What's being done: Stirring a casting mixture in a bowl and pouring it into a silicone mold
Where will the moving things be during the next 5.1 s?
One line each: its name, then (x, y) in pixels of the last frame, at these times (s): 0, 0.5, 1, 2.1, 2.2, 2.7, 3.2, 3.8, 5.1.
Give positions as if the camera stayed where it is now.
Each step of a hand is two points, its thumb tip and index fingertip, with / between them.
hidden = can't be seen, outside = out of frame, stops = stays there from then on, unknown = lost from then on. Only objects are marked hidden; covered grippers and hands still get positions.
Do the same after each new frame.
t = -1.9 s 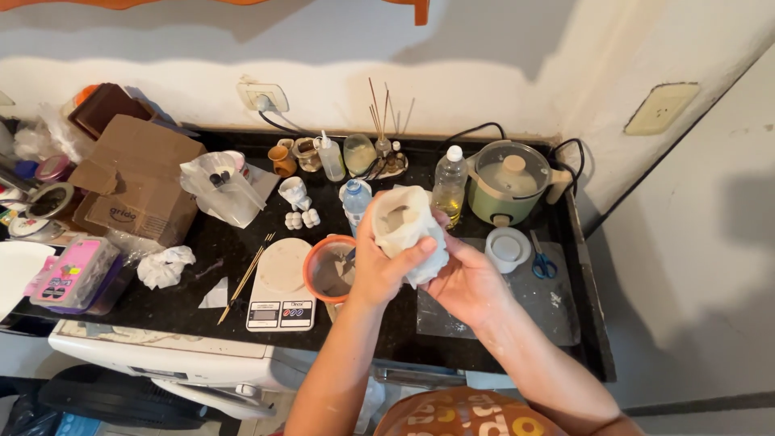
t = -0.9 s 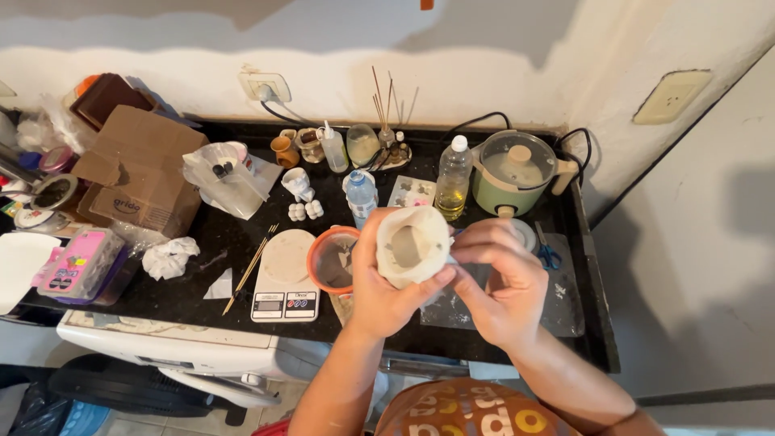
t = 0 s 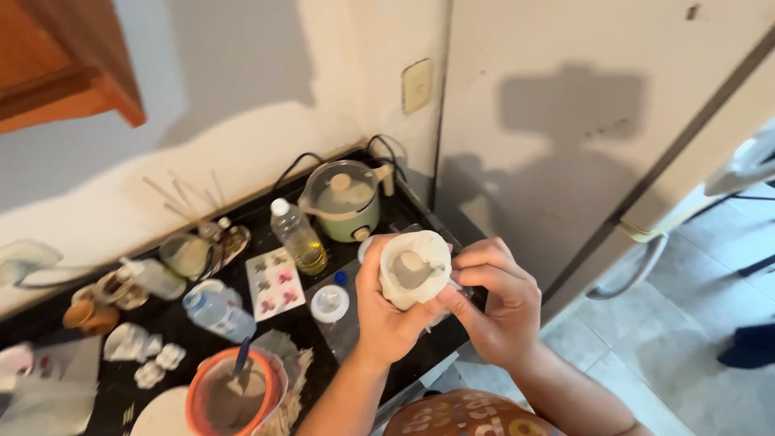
white silicone mold: (414, 268) (363, 282) (274, 386) (307, 387) (311, 382) (319, 411) outside outside outside
spoon with dark blue handle: (240, 367) (240, 367) (240, 367) (240, 367) (240, 367) (240, 367) (237, 381) (249, 352) (158, 419)
left hand: (445, 290)/(419, 248) (398, 299)/(364, 254) (303, 391)/(270, 324) (322, 375)/(284, 376) (323, 377)/(287, 377) (336, 403)/(299, 407) outside outside (207, 432)/(170, 434)
right hand: (438, 287)/(449, 280) (391, 307)/(397, 275) (360, 429)/(323, 322) (314, 405)/(293, 363) (313, 406)/(296, 364) (290, 349)/(274, 334) (240, 376)/(236, 378) (262, 295)/(262, 307) (155, 381)/(161, 387)

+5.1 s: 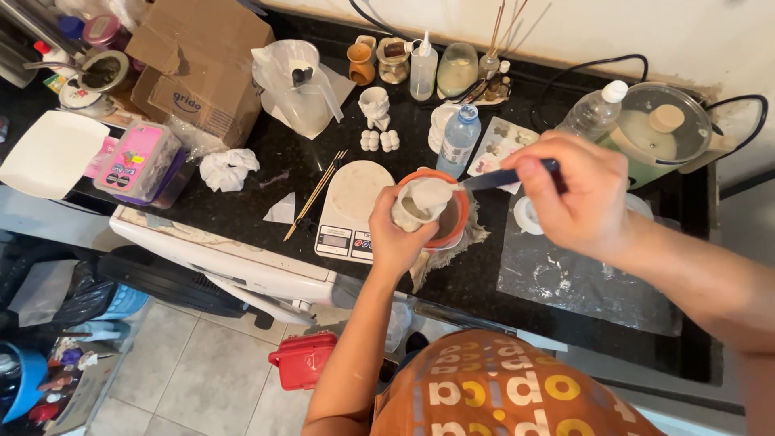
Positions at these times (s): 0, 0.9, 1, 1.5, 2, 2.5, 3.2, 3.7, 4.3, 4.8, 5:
white silicone mold: (415, 210) (385, 220) (375, 236) (405, 255) (380, 243) (408, 206) (420, 202) (417, 203) (412, 254) (497, 261) (496, 258)
spoon with dark blue handle: (470, 184) (484, 156) (462, 178) (443, 218) (466, 190) (479, 146) (448, 222) (468, 191) (439, 197) (451, 193) (451, 193)
left hand: (433, 220)/(413, 197) (408, 234)/(390, 205) (399, 249)/(383, 220) (416, 269)/(406, 242) (401, 254)/(383, 230) (422, 217)/(407, 193) (435, 216)/(416, 188) (431, 218)/(413, 190) (429, 265)/(410, 238) (513, 265)/(483, 252) (512, 272)/(470, 240)
right hand: (525, 155)/(508, 162) (548, 121)/(532, 130) (506, 152)/(498, 156) (445, 211)/(447, 214) (522, 157)/(511, 167) (552, 83)/(528, 101) (476, 269)/(469, 246) (543, 201)/(525, 201) (465, 181)/(464, 176) (496, 286)/(496, 242) (488, 284)/(498, 238)

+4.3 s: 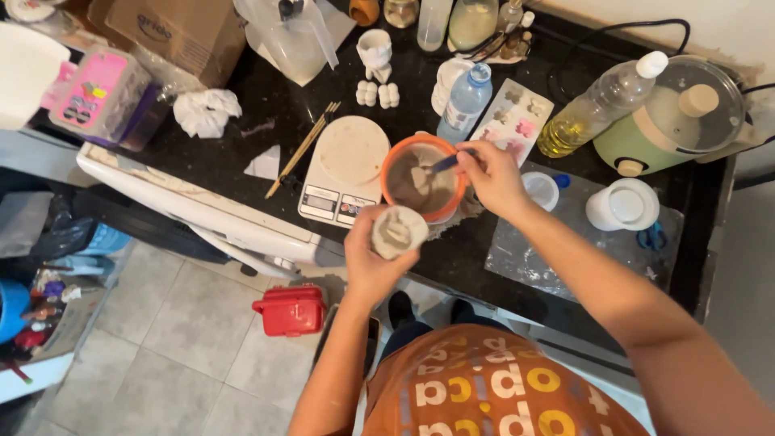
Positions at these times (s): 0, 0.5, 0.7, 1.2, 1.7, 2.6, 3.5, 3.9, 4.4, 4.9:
white silicone mold: (398, 233) (489, 243) (488, 238) (484, 230) (483, 239) (476, 234) (579, 258) (640, 267) (650, 292) (606, 280)
left hand: (415, 246)/(397, 216) (505, 249)/(476, 232) (503, 255)/(463, 218) (502, 243)/(479, 213) (500, 244)/(476, 215) (484, 255)/(463, 223) (625, 307)/(580, 233) (681, 324)/(629, 230) (653, 327)/(620, 243) (643, 322)/(601, 239)
right hand: (465, 154)/(465, 148) (484, 269)/(490, 223) (476, 265)/(493, 218) (469, 255)/(492, 203) (471, 256)/(489, 203) (478, 259)/(475, 207) (659, 349)/(692, 315) (725, 400)/(730, 353) (713, 407)/(721, 358) (718, 417)/(741, 376)

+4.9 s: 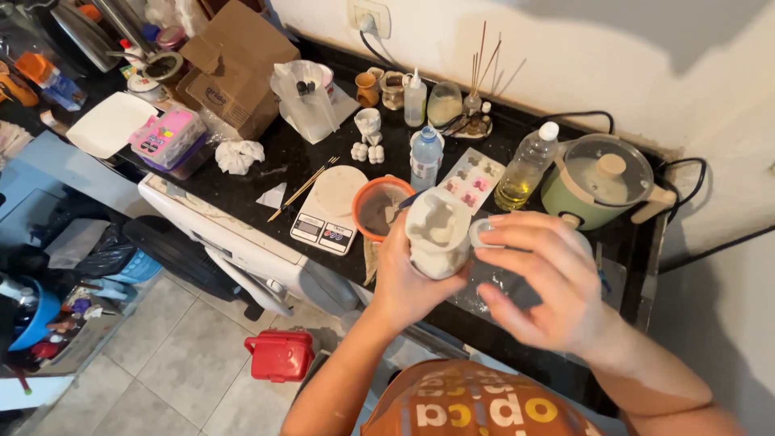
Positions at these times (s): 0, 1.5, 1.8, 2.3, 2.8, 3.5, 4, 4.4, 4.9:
left hand: (466, 267)/(431, 203) (461, 265)/(424, 204) (456, 255)/(417, 205) (454, 256)/(414, 205) (467, 285)/(434, 218) (462, 293)/(442, 231) (468, 265)/(417, 189) (456, 255)/(407, 195) (464, 263)/(411, 201)
right hand: (462, 292)/(469, 260) (445, 255)/(450, 254) (442, 255)/(447, 257) (432, 262)/(435, 257) (448, 288)/(454, 259) (463, 302)/(473, 269) (460, 243)/(473, 209) (452, 248)/(470, 219) (450, 241)/(453, 232)

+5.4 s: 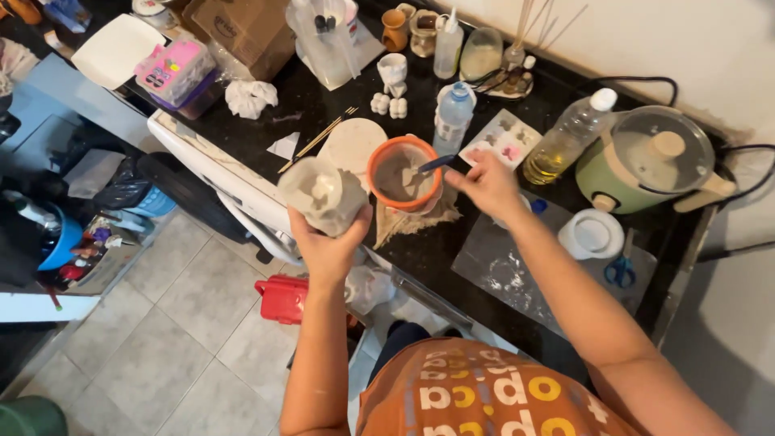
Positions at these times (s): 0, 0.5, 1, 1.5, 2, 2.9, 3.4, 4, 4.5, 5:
white silicone mold: (322, 195) (339, 187) (348, 185) (363, 162) (369, 157) (370, 158) (326, 170) (332, 167) (357, 156) (368, 153)
spoon with dark blue handle: (427, 167) (379, 122) (395, 140) (330, 36) outside (250, 22) (349, 107) (374, 139) (370, 63) outside
left hand: (371, 213)/(316, 180) (368, 204)/(339, 166) (363, 201)/(346, 168) (374, 178)/(364, 147) (381, 176)/(371, 130) (387, 179)/(370, 138) (347, 190)/(327, 159) (356, 188)/(336, 155) (372, 173)/(360, 143) (383, 172)/(372, 132)
right hand: (448, 173)/(471, 157) (423, 165)/(418, 161) (475, 160)/(467, 165) (505, 68)/(483, 77) (417, 54)/(412, 64) (474, 85)/(459, 87) (416, 157)/(411, 153) (455, 157)/(443, 160) (527, 89)/(505, 93) (419, 112)/(416, 108)

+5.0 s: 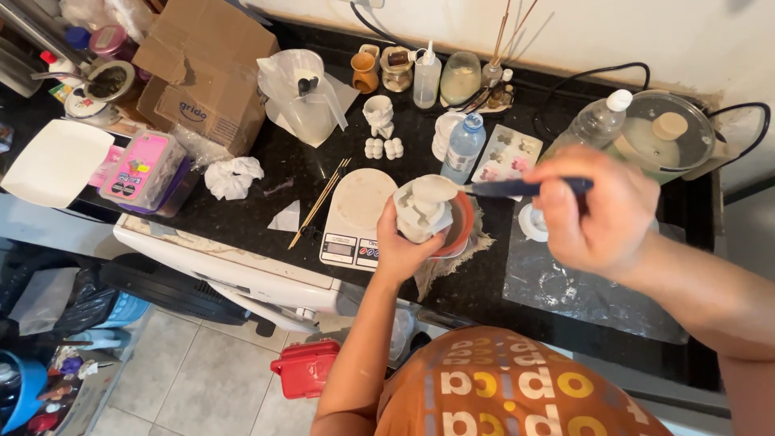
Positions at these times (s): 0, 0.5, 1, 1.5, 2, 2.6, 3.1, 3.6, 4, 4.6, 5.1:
white silicone mold: (421, 213) (424, 214) (397, 217) (450, 214) (506, 221) (547, 229) (550, 234) (549, 231) (543, 233) (539, 225) (569, 241)
left hand: (444, 229)/(419, 190) (443, 231)/(421, 191) (428, 237)/(397, 205) (492, 229)/(445, 186) (550, 243)/(503, 202) (589, 261)/(541, 209) (584, 264)/(549, 219) (584, 262)/(550, 217) (579, 260)/(543, 218) (583, 271)/(545, 220) (619, 293)/(581, 238)
right hand: (560, 181)/(534, 172) (560, 200)/(534, 196) (531, 159)/(520, 169) (481, 258)/(494, 181) (554, 283)/(600, 169) (595, 309)/(648, 164) (573, 319)/(619, 184) (578, 312)/(644, 157) (566, 328)/(625, 169) (632, 276)/(657, 246) (637, 383)/(655, 324)

